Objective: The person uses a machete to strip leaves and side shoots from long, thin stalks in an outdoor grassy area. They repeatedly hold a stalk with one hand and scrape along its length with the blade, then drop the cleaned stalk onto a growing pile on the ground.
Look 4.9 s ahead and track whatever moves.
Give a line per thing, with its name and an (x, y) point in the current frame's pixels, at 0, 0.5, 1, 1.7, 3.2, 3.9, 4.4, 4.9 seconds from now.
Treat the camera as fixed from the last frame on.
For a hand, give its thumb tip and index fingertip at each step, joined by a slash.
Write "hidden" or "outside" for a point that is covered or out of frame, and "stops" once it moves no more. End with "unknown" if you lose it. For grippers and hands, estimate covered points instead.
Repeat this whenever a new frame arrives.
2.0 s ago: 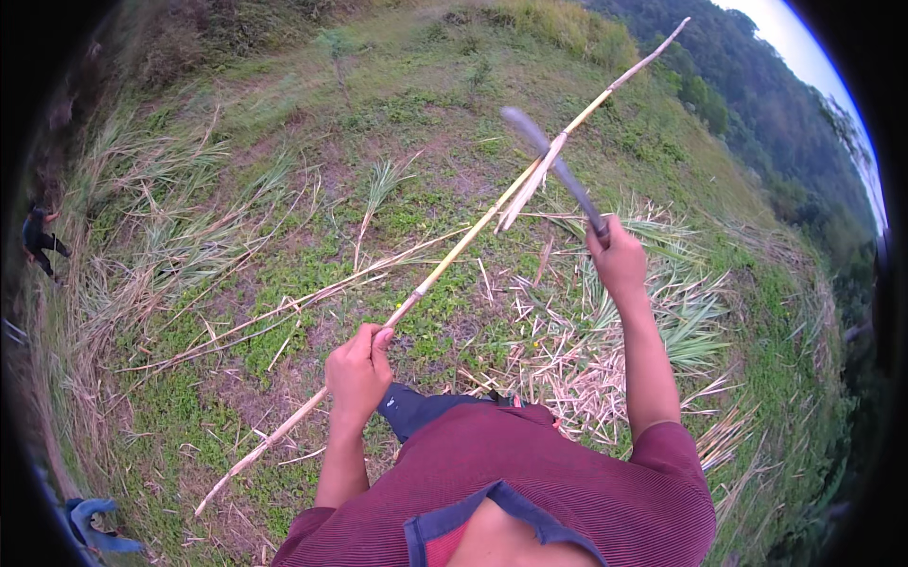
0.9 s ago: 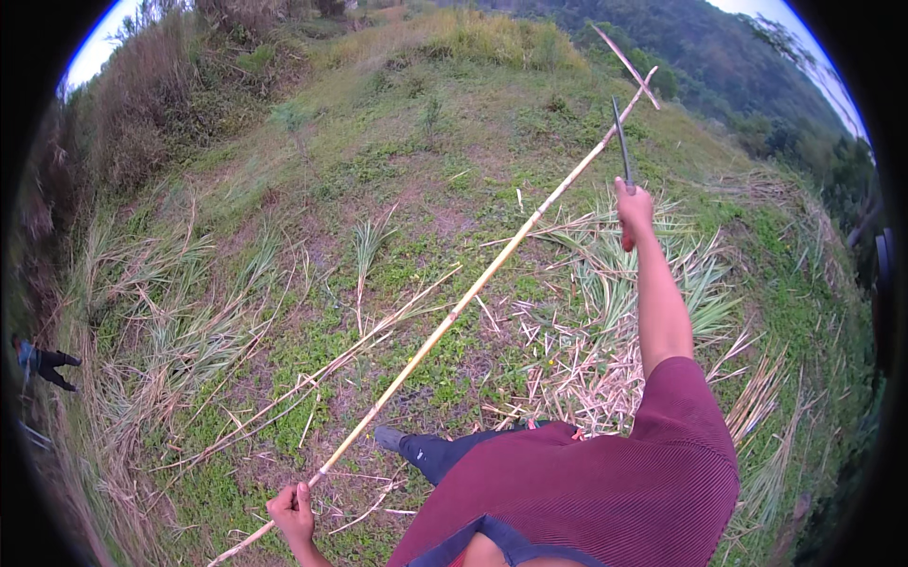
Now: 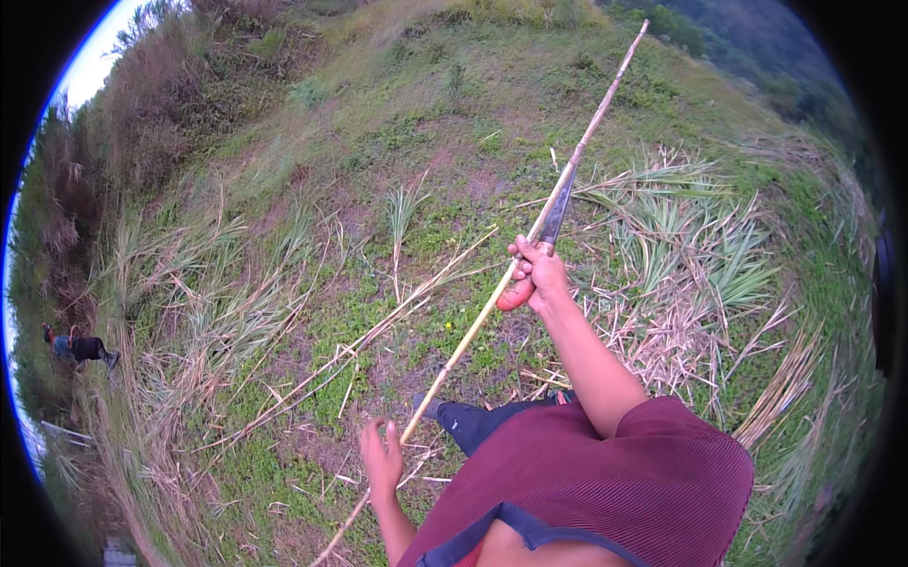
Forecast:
machete with orange handle: (552, 227) (569, 266) (540, 228) (593, 173) (507, 284) (483, 294) (516, 223) (455, 322)
long thin cane stalk: (484, 315) (477, 297) (473, 325) (466, 330) (493, 306) (443, 358) (432, 407) (429, 358)
left hand: (396, 427)/(386, 422) (463, 339)/(459, 359) (455, 351)/(451, 365) (415, 410)/(411, 422) (473, 374)/(480, 387) (439, 392)/(448, 406) (431, 413)/(440, 419) (427, 397)/(436, 399)
right hand: (524, 237)/(524, 244) (550, 317)/(553, 319) (566, 282)/(584, 273) (600, 216)/(615, 217) (500, 323)/(515, 322) (544, 291)/(554, 277) (556, 232)/(570, 227) (512, 331)/(515, 312)

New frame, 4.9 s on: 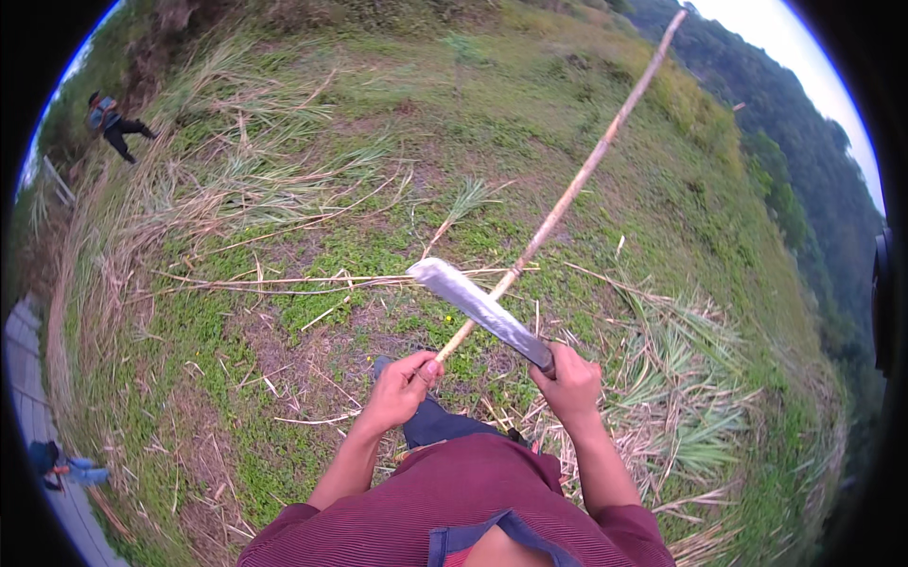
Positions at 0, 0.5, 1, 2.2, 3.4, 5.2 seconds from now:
machete with orange handle: (499, 322) (493, 334) (604, 237) (516, 340) (631, 277) (556, 314)
long thin cane stalk: (461, 336) (480, 304) (470, 324) (521, 316) (498, 350) (491, 316)
left hand: (436, 368)/(440, 375) (431, 352)/(437, 371) (425, 367)/(426, 379) (464, 357)/(460, 383) (402, 395)/(396, 399) (389, 377)/(392, 384)
right hand: (538, 362)/(554, 348) (549, 344)/(566, 339) (605, 297)/(623, 302) (561, 377)/(582, 375) (637, 325)/(652, 332) (582, 349)/(597, 351)

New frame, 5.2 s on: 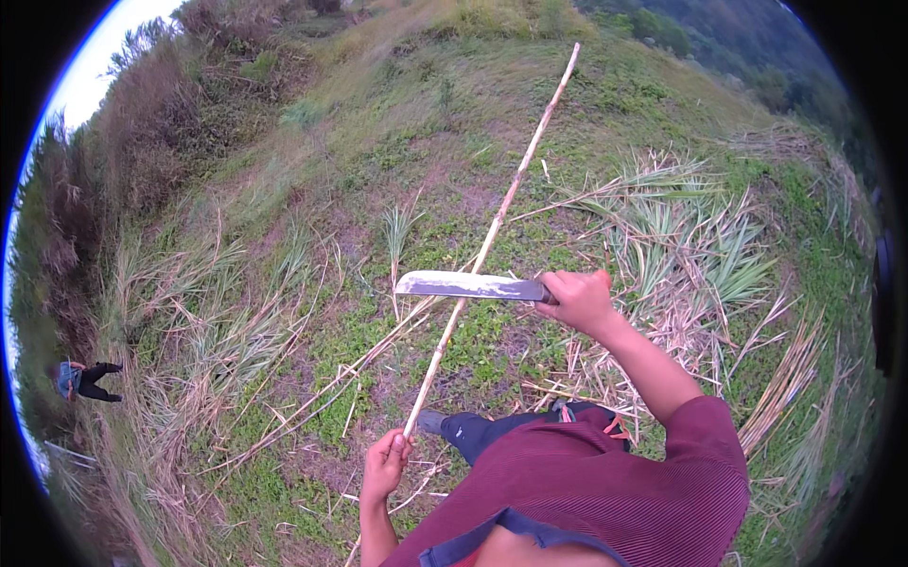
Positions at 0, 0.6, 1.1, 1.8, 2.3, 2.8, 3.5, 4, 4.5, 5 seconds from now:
machete with orange handle: (497, 288) (537, 205) (597, 153) (605, 259) (603, 317) (551, 259) (526, 177) (615, 191) (668, 234) (614, 280)
long thin cane stalk: (448, 330) (448, 339) (457, 330) (339, 445) (293, 293) (282, 234) (492, 286) (473, 362) (478, 352) (528, 299)
left hand: (404, 437)/(412, 440) (401, 449)/(410, 453) (391, 460)/(396, 460) (403, 377)/(395, 380) (342, 178)/(348, 183) (113, 186)/(123, 164) (438, 314)/(419, 309) (429, 407)/(425, 419) (336, 450)/(322, 452) (459, 369)/(456, 377)
right hand: (542, 298)/(555, 289) (572, 236)/(590, 232) (611, 186)/(626, 188) (636, 328)/(645, 348) (610, 337)/(618, 356) (543, 315)/(540, 283) (506, 177)/(500, 194) (600, 187)/(595, 201) (669, 212)/(670, 215) (605, 307)/(610, 316)

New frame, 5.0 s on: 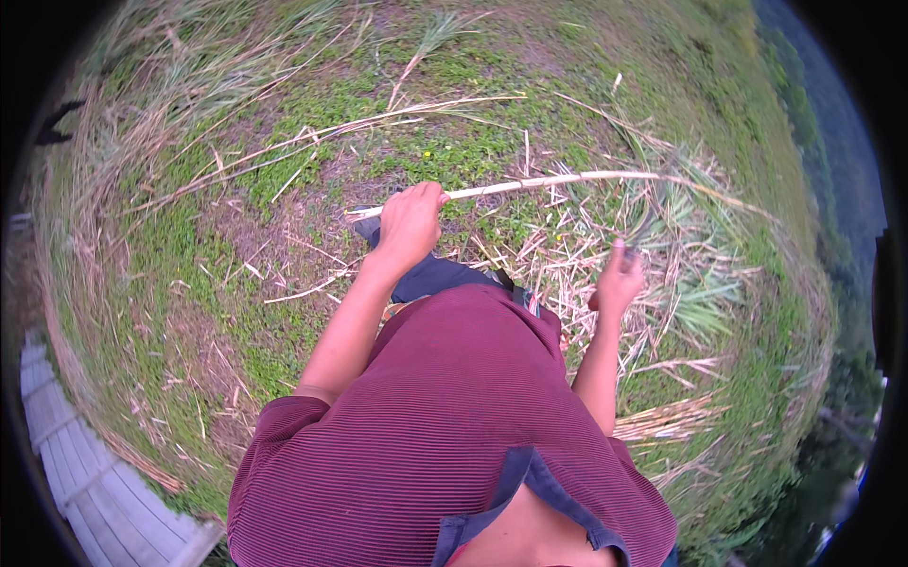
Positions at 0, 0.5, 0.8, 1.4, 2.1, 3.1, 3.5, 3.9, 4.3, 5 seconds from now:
machete with orange handle: (643, 227) (544, 219) (504, 215) (601, 208) (497, 215) (527, 218) (545, 228) (501, 229) (525, 222) (510, 235)
long thin cane stalk: (567, 179) (555, 176) (541, 188) (516, 178) (491, 189) (513, 202) (514, 203) (488, 207) (474, 219) (472, 176)
left hand: (446, 196)/(437, 202) (452, 197)/(447, 200) (430, 204)/(429, 207) (348, 223)/(351, 224) (376, 213)/(366, 222) (398, 212)/(385, 208) (390, 205)/(379, 208) (342, 211)/(336, 217) (288, 235)/(280, 244) (287, 216)/(276, 240)
right hand: (618, 242)/(614, 252) (550, 260)/(562, 268) (531, 259)/(546, 258) (592, 240)/(598, 249) (505, 251)/(516, 253) (526, 253)/(534, 260) (537, 262)/(545, 268) (523, 265)/(533, 267) (526, 256)/(532, 263) (514, 264)/(520, 275)

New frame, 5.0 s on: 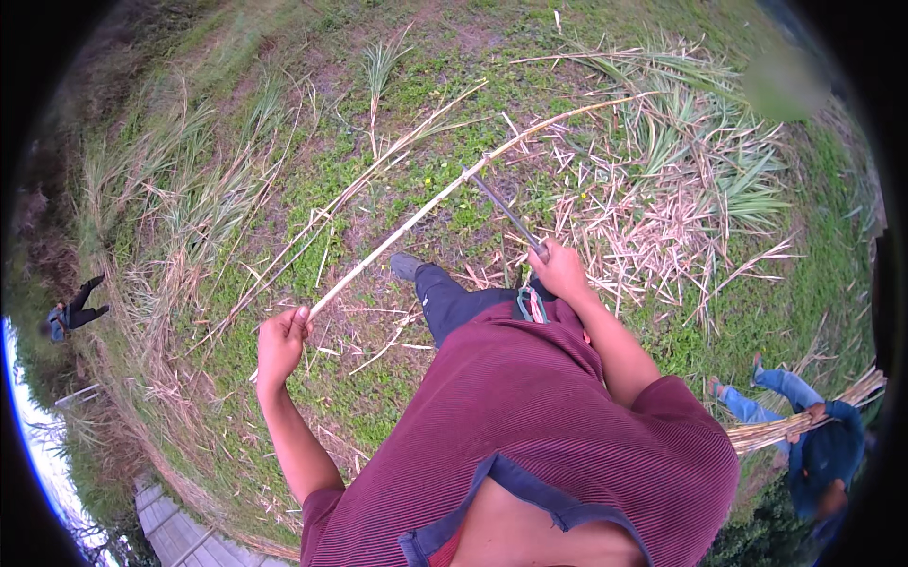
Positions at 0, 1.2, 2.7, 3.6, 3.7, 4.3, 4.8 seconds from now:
machete with orange handle: (516, 224) (482, 229) (537, 183) (598, 181) (592, 181) (509, 152) (500, 92)
long thin cane stalk: (444, 194) (547, 155) (518, 196) (464, 253) (460, 238) (484, 192) (493, 118)
left hand: (305, 308)/(307, 330) (363, 253)/(353, 272) (303, 308)/(293, 302) (267, 379)/(255, 396) (266, 375)/(256, 394) (341, 341)/(334, 366) (341, 330)/(341, 345)
right hand: (532, 250)/(545, 257) (510, 258)/(523, 251) (545, 216)/(553, 218) (590, 206)/(595, 220) (585, 206)/(592, 219) (491, 192)/(506, 222) (473, 145)/(485, 155)

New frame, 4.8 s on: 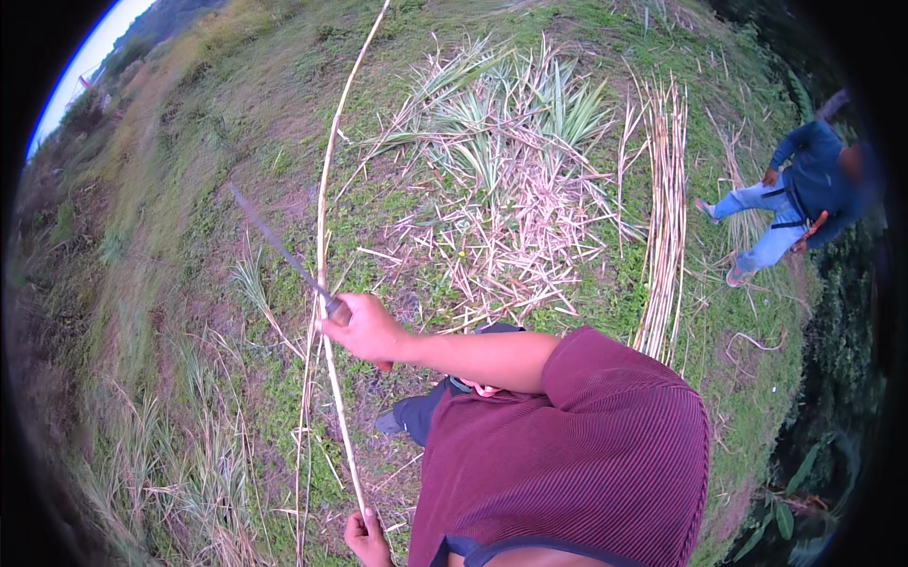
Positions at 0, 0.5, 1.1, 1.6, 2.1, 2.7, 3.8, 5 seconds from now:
machete with orange handle: (305, 275) (376, 186) (397, 366) (401, 334) (386, 386) (396, 378) (420, 311) (398, 241)
long thin cane stalk: (322, 291) (374, 294) (379, 333) (370, 334) (382, 358) (394, 349) (407, 350) (398, 343)
left hand: (363, 510)/(374, 519) (387, 458)/(396, 464) (369, 373)/(383, 382) (362, 385)/(377, 397) (371, 395)/(380, 401) (388, 392)/(389, 396) (395, 387)/(395, 397) (413, 434)/(408, 445)
right hand: (320, 327)/(335, 324) (369, 218)/(384, 225) (441, 374)/(452, 362) (440, 338)/(451, 327) (429, 384)/(439, 373) (444, 379)/(449, 368) (462, 326)/(475, 318) (387, 291)/(396, 287)

